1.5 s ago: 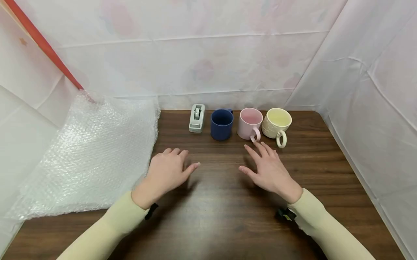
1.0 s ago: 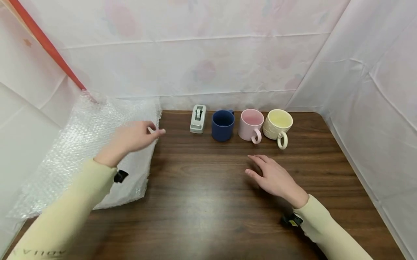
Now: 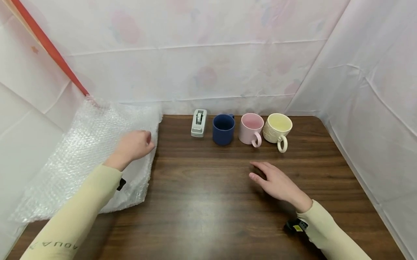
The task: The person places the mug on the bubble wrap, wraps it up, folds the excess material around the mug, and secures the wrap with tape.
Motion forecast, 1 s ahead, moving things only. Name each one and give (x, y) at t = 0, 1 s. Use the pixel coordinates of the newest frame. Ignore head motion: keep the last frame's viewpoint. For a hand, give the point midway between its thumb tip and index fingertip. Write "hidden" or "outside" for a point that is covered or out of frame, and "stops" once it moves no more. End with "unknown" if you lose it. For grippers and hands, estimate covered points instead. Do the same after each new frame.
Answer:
bubble wrap sheet: (98, 155) (122, 143)
left hand: (144, 143) (132, 132)

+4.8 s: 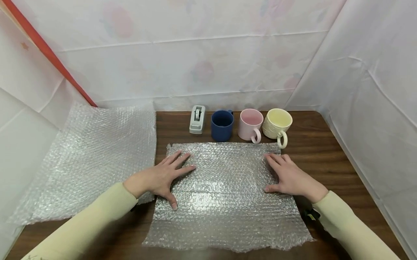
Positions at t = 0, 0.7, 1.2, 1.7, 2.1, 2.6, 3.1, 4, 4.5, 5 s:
pale yellow mug: (278, 124) (278, 124) (276, 124) (279, 125) (284, 121) (258, 133) (227, 162) (224, 173) stops
right hand: (260, 172) (282, 145) (275, 138) (281, 139) (286, 138) (269, 152) (245, 173) (241, 183) (245, 185) (242, 186)

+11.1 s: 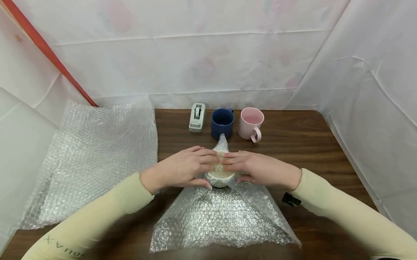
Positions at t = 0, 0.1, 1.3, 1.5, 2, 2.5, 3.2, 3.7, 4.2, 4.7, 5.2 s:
bubble wrap sheet: (223, 202) (224, 202) (228, 201) (232, 198) (237, 192) (237, 190) (237, 189) (237, 189) (240, 189) (240, 188) (235, 182)
left hand: (208, 180) (208, 179) (178, 196) (181, 183) (202, 165) (203, 160) (207, 163) (210, 177) (210, 177) (211, 177) (216, 178)
right hand: (225, 176) (225, 176) (225, 174) (225, 174) (227, 176) (234, 154) (226, 171) (226, 171) unknown

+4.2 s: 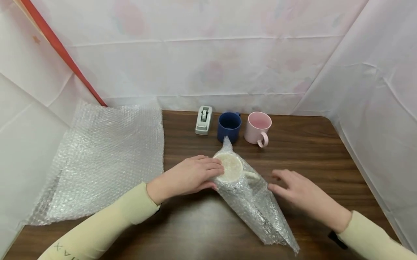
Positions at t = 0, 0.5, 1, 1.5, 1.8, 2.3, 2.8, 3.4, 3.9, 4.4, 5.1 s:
bubble wrap sheet: (246, 194) (246, 193) (241, 186) (231, 176) (231, 176) (232, 176) (231, 175) (232, 176) (231, 175) stops

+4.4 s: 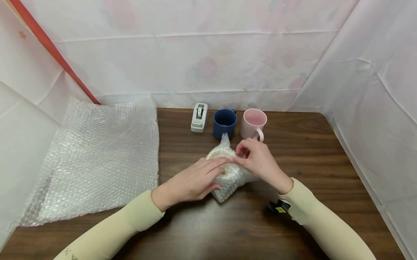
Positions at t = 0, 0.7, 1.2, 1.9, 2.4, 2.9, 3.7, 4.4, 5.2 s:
bubble wrap sheet: (226, 173) (223, 173) (220, 172) stops
left hand: (217, 181) (217, 178) (207, 141) (192, 122) (195, 124) (197, 124) (195, 123) (192, 125) (193, 129)
right hand: (229, 158) (224, 180) (224, 179) (224, 180) (223, 180) (223, 179) stops

